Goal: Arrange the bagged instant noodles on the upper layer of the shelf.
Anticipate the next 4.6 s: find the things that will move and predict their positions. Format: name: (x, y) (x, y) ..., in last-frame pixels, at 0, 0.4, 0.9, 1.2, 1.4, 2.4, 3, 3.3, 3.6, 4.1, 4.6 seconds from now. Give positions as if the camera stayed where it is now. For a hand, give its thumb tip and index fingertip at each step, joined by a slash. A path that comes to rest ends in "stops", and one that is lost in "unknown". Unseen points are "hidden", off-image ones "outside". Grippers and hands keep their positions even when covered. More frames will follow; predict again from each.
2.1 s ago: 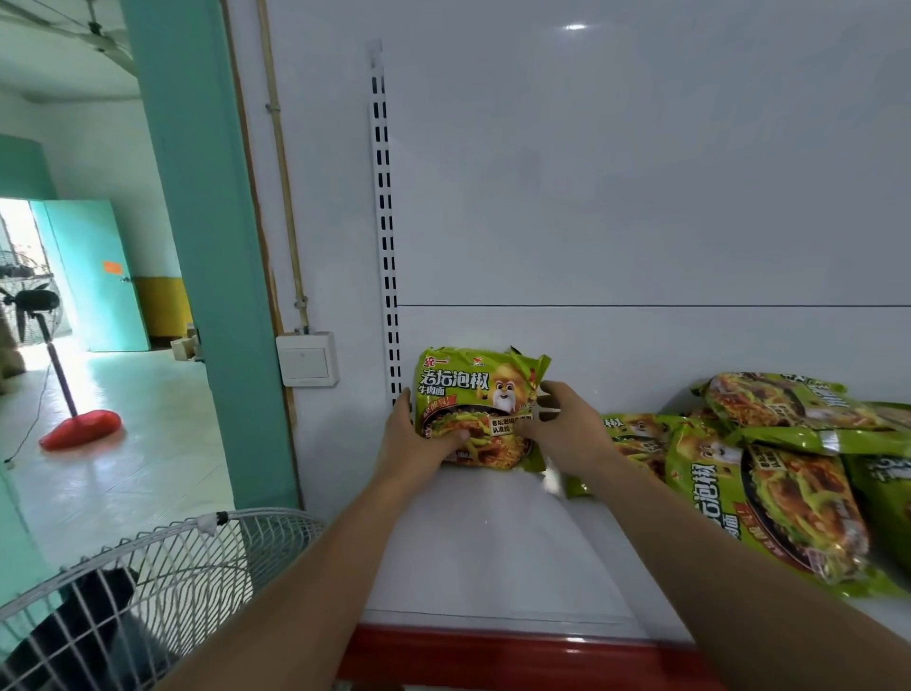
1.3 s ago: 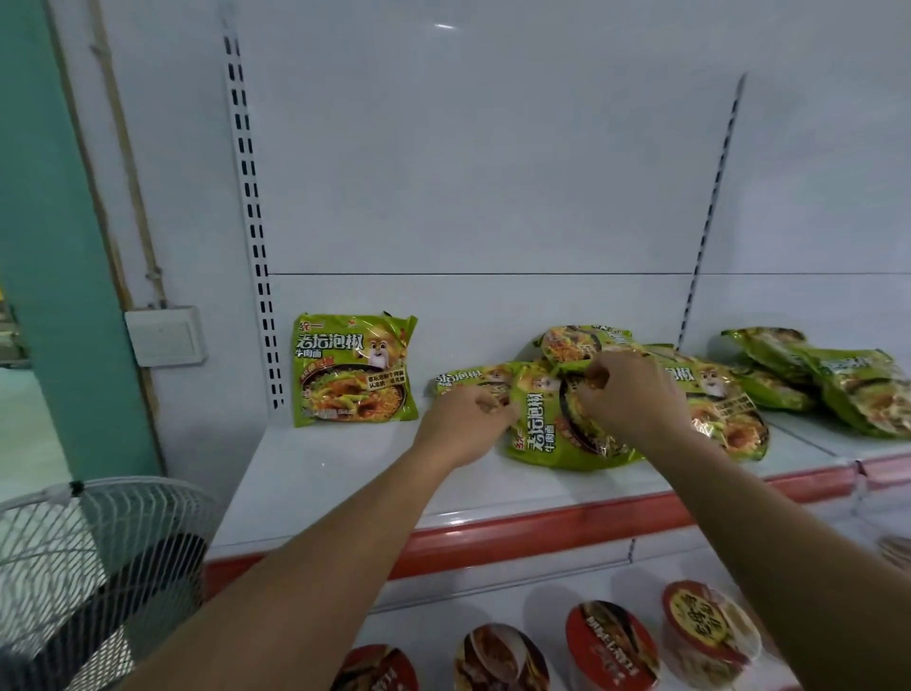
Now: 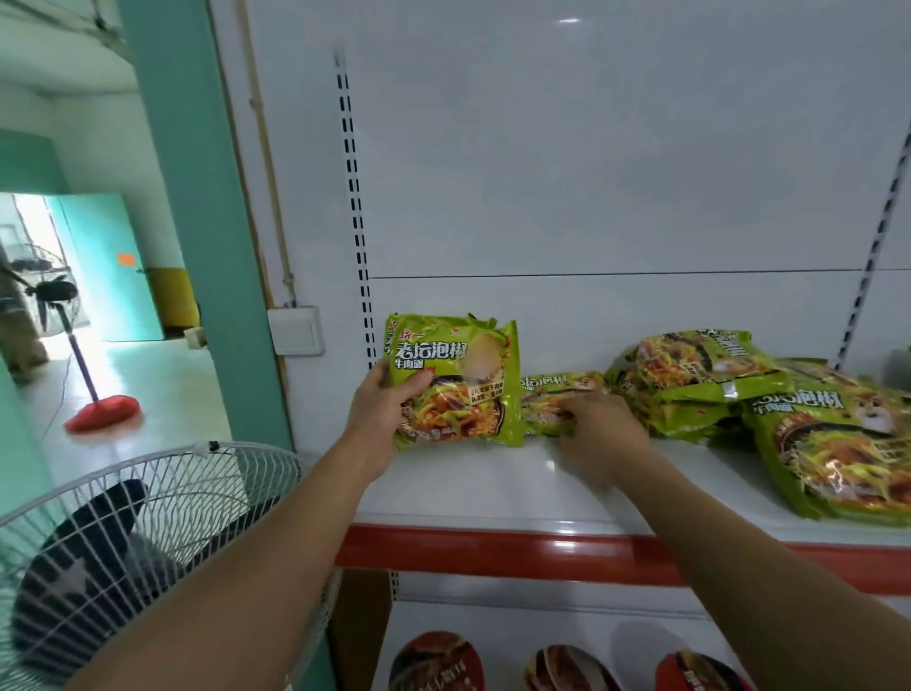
green instant noodle bag: (454, 380) (445, 377) (438, 376) (435, 341) (432, 337) stops
green instant noodle bag: (561, 400) (547, 398) (499, 368) (460, 397) (464, 396) (454, 404) (445, 394) (444, 394) (444, 394) (440, 400) (429, 399)
left hand: (437, 379)/(422, 360) (425, 364)/(409, 359) (412, 372)/(397, 358) (402, 371)/(382, 376) (411, 357)/(389, 367) (389, 350)/(393, 354) (406, 359)/(383, 345) (416, 359)/(382, 345) (427, 367)/(390, 348) (394, 348)/(358, 339) (582, 400)/(580, 395)
right hand: (563, 432)/(558, 407) (556, 407)/(554, 400) (500, 348)/(510, 362) (413, 402)/(429, 403) (408, 410)/(419, 404) (447, 373)/(451, 328) (428, 406)/(463, 361) (429, 402)/(464, 357) (422, 406)/(465, 359) (485, 360)/(514, 356) (664, 358)/(660, 340)

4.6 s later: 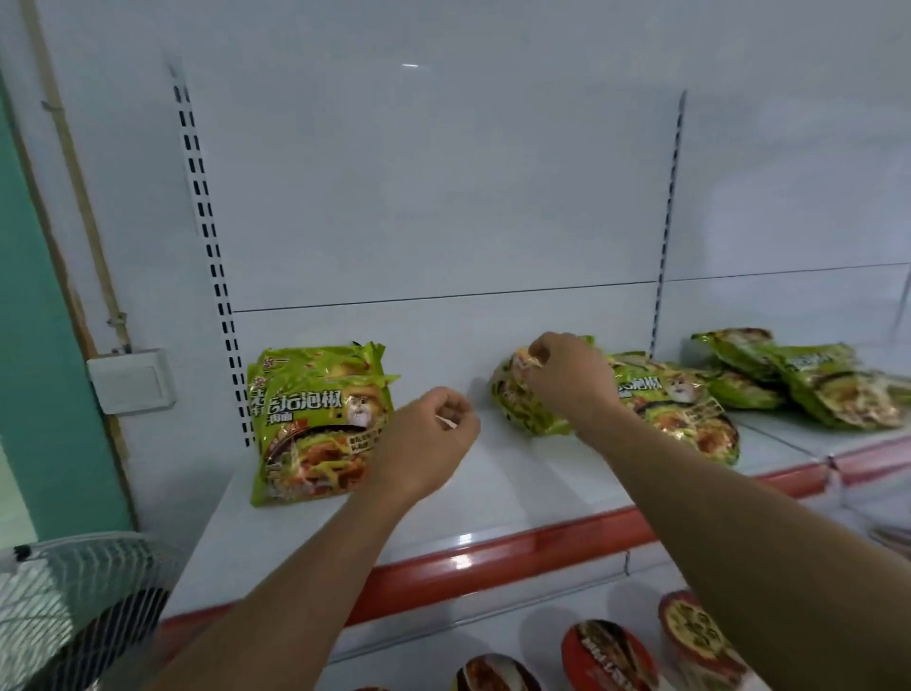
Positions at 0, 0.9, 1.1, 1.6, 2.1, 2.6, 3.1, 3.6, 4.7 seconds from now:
green instant noodle bag: (548, 363) (545, 347) (542, 339) (527, 307) (496, 409) (490, 418) (487, 417) hidden hidden
green instant noodle bag: (559, 391) (561, 395) (563, 387) (502, 393) (467, 366) (472, 361) (503, 335) (502, 384) (456, 379)
left hand: (475, 413)/(473, 409) (506, 355)/(521, 381) (512, 366)/(520, 381) (467, 387)/(452, 374) (418, 389)/(401, 365) (424, 397)/(413, 365) (478, 390)/(457, 372) (481, 406)/(426, 344) (458, 401)/(393, 357)
right hand: (536, 366)/(530, 350) (577, 349)/(572, 307) (573, 336)/(577, 302) (558, 309)/(567, 277) (493, 363)/(485, 344) (500, 375)/(488, 353) (509, 371)/(511, 342) (505, 364)/(492, 325) (457, 394)/(481, 352)

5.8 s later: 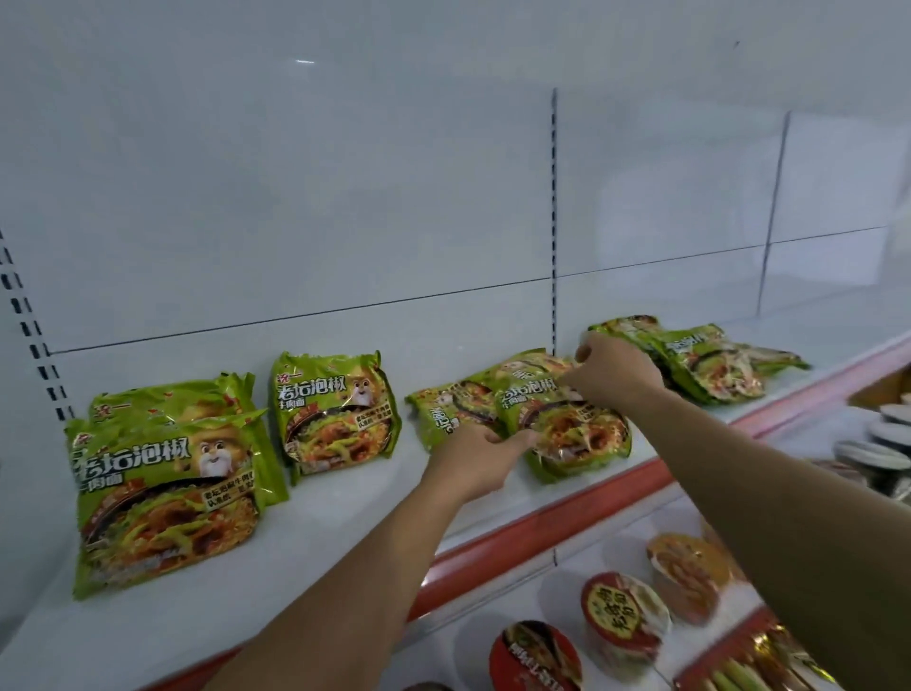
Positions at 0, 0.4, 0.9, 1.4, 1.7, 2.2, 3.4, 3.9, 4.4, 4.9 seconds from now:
green instant noodle bag: (455, 409) (455, 409) (455, 409) (455, 409) (455, 409) (455, 409) (504, 406) (512, 402) (503, 377) (501, 384)
green instant noodle bag: (564, 417) (555, 412) (435, 385) (351, 410) (348, 411) (328, 405) stops
green instant noodle bag: hidden hidden hidden (544, 376) (544, 376) (544, 376) (560, 372) (576, 380) (583, 386) (589, 391)
left hand: (538, 426)/(513, 460) (557, 427)/(534, 440) (425, 415)/(377, 382) (342, 449)/(309, 372) (352, 449)/(314, 374) (466, 421)/(453, 409) (500, 417)/(490, 407) (475, 417)/(491, 398) (517, 401)/(497, 383) (485, 411)/(452, 364)
right hand: (572, 375)/(576, 360) (595, 400)/(610, 385) (466, 375)/(478, 360) (380, 406)/(395, 396) (384, 404)/(402, 391) (480, 361)/(477, 360) (548, 369)/(559, 340) (564, 370)/(567, 355) (558, 375)/(582, 369) (564, 388)/(568, 364)

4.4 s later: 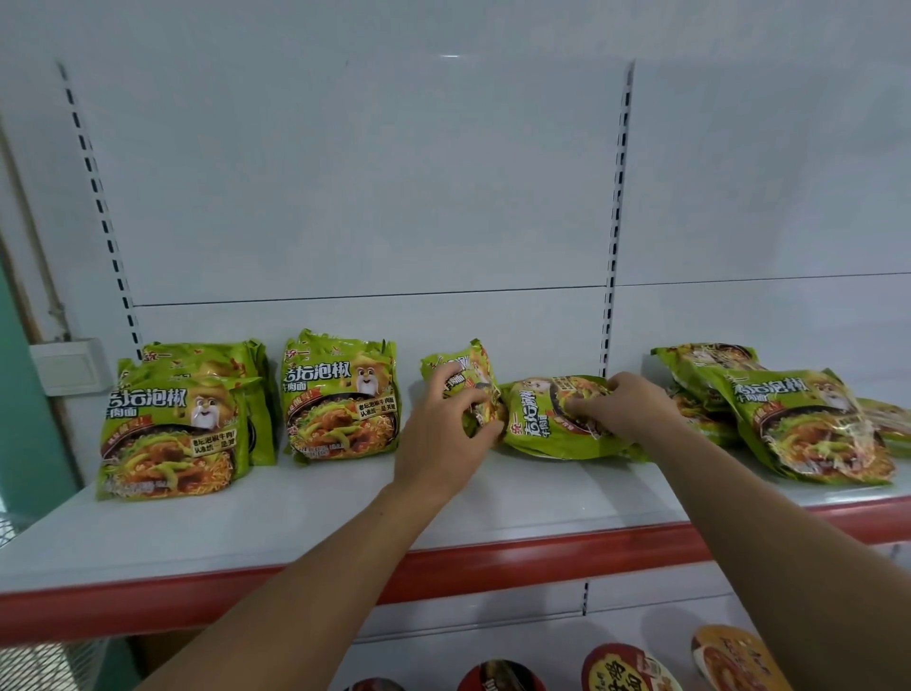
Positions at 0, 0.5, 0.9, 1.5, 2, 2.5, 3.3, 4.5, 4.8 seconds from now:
green instant noodle bag: (463, 388) (464, 394) (420, 363) (188, 427) (207, 442) (221, 443) (235, 437) (183, 438) (183, 438)
green instant noodle bag: (561, 416) (563, 423) (537, 393) (333, 393) (330, 410) (316, 414) (320, 420) (312, 424) (312, 424)
green instant noodle bag: (491, 436) (491, 436) (491, 436) (491, 436) (491, 436) (491, 436) (491, 436) (593, 420) (596, 418)
green instant noodle bag: (705, 419) (705, 419) (705, 419) (705, 419) (705, 419) (705, 419) (705, 419) (650, 411) (633, 411)
left hand: (501, 418)/(487, 394) (466, 422)/(441, 365) (399, 387)/(387, 350) (92, 456)/(101, 418) (143, 456)/(49, 405) (150, 458)/(76, 387) (191, 476)/(106, 379) (596, 447)/(591, 421) (624, 456)/(598, 422)
right hand: (566, 398)/(608, 398) (568, 415)/(592, 388) (561, 395)/(581, 379) (380, 399)/(393, 385) (364, 443)/(408, 406) (365, 449)/(368, 443) (342, 453)/(371, 443) (658, 417)/(671, 408) (662, 416)/(651, 408)

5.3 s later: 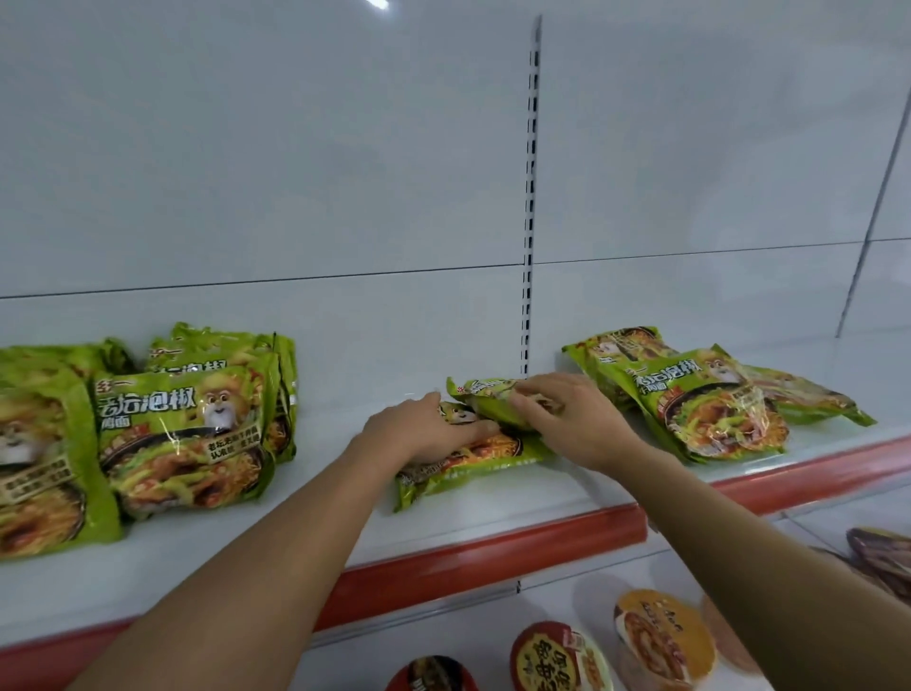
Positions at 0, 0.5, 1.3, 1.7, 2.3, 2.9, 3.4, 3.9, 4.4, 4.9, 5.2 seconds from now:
green instant noodle bag: (467, 449) (448, 432) (420, 418) (367, 402) (48, 452) outside (8, 490) outside outside stops
green instant noodle bag: (495, 399) (513, 400) (519, 415) (485, 386) (296, 400) (167, 450) (176, 462) stops
green instant noodle bag: (705, 403) (705, 403) (705, 403) (705, 403) (705, 403) (705, 403) (705, 403) (705, 403) (705, 403) (684, 401) (668, 401)
left hand: (500, 423)/(436, 390) (481, 420)/(431, 353) (456, 426)/(406, 357) (387, 417)/(331, 340) (6, 481)/outside outside outside outside (316, 501)/(323, 497) (646, 446)/(621, 441) (707, 406)/(665, 422)
right hand: (510, 394)/(511, 393) (520, 395)/(527, 395) (497, 405)/(555, 370) (480, 387)/(515, 356) (301, 424)/(344, 381) (163, 475)/(228, 419) (154, 503)/(248, 428) (202, 448)/(298, 423) (458, 425)/(479, 384) (710, 401)/(724, 361) (701, 378)/(734, 362)

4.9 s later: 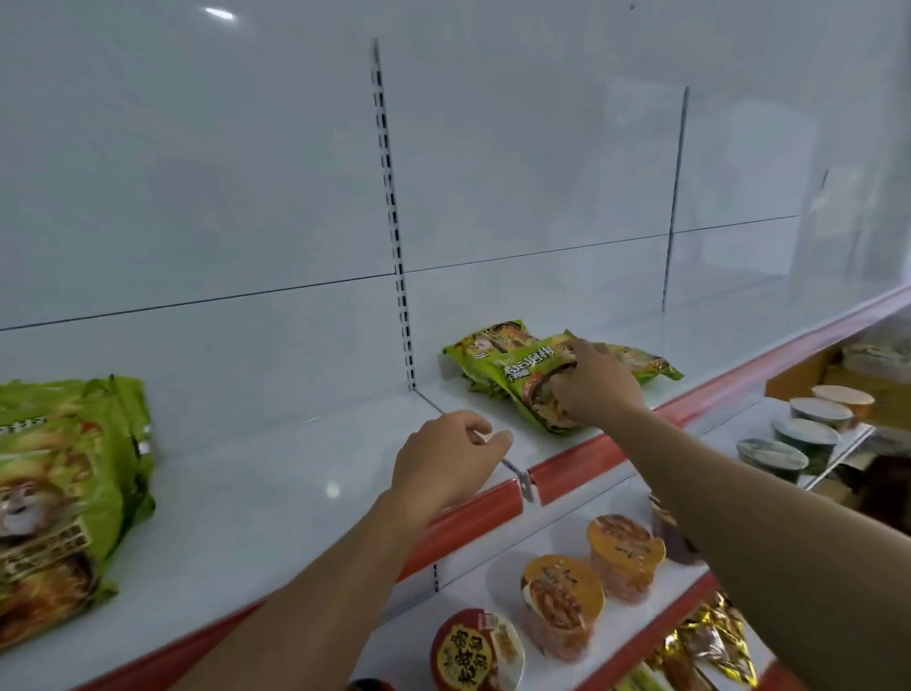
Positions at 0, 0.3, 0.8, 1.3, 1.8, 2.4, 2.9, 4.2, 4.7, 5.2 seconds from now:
green instant noodle bag: (548, 382) (538, 383) (472, 362) (332, 381) (290, 394) (240, 402) (253, 406) hidden (251, 351) (235, 351)
green instant noodle bag: (487, 348) (487, 348) (490, 354) (494, 360) (444, 365) (321, 371) (343, 362) (294, 406) (259, 409) (238, 413)
left hand: (512, 428)/(494, 427) (559, 384)/(531, 403) (471, 365)/(461, 359) (328, 391)/(321, 376) (273, 408)/(270, 394) (260, 395)/(264, 386) (256, 408)/(256, 396) (288, 421)/(226, 376) (236, 419)/(164, 357) (221, 430)/(192, 363)
right hand: (562, 379)/(570, 344) (554, 360)/(580, 343) (514, 329)/(519, 323) (497, 353)/(526, 335) (446, 351)/(464, 311) (330, 354)/(360, 322) (347, 375)/(355, 363) (315, 400)/(319, 375) (278, 397)/(291, 374) (255, 407)/(277, 372)

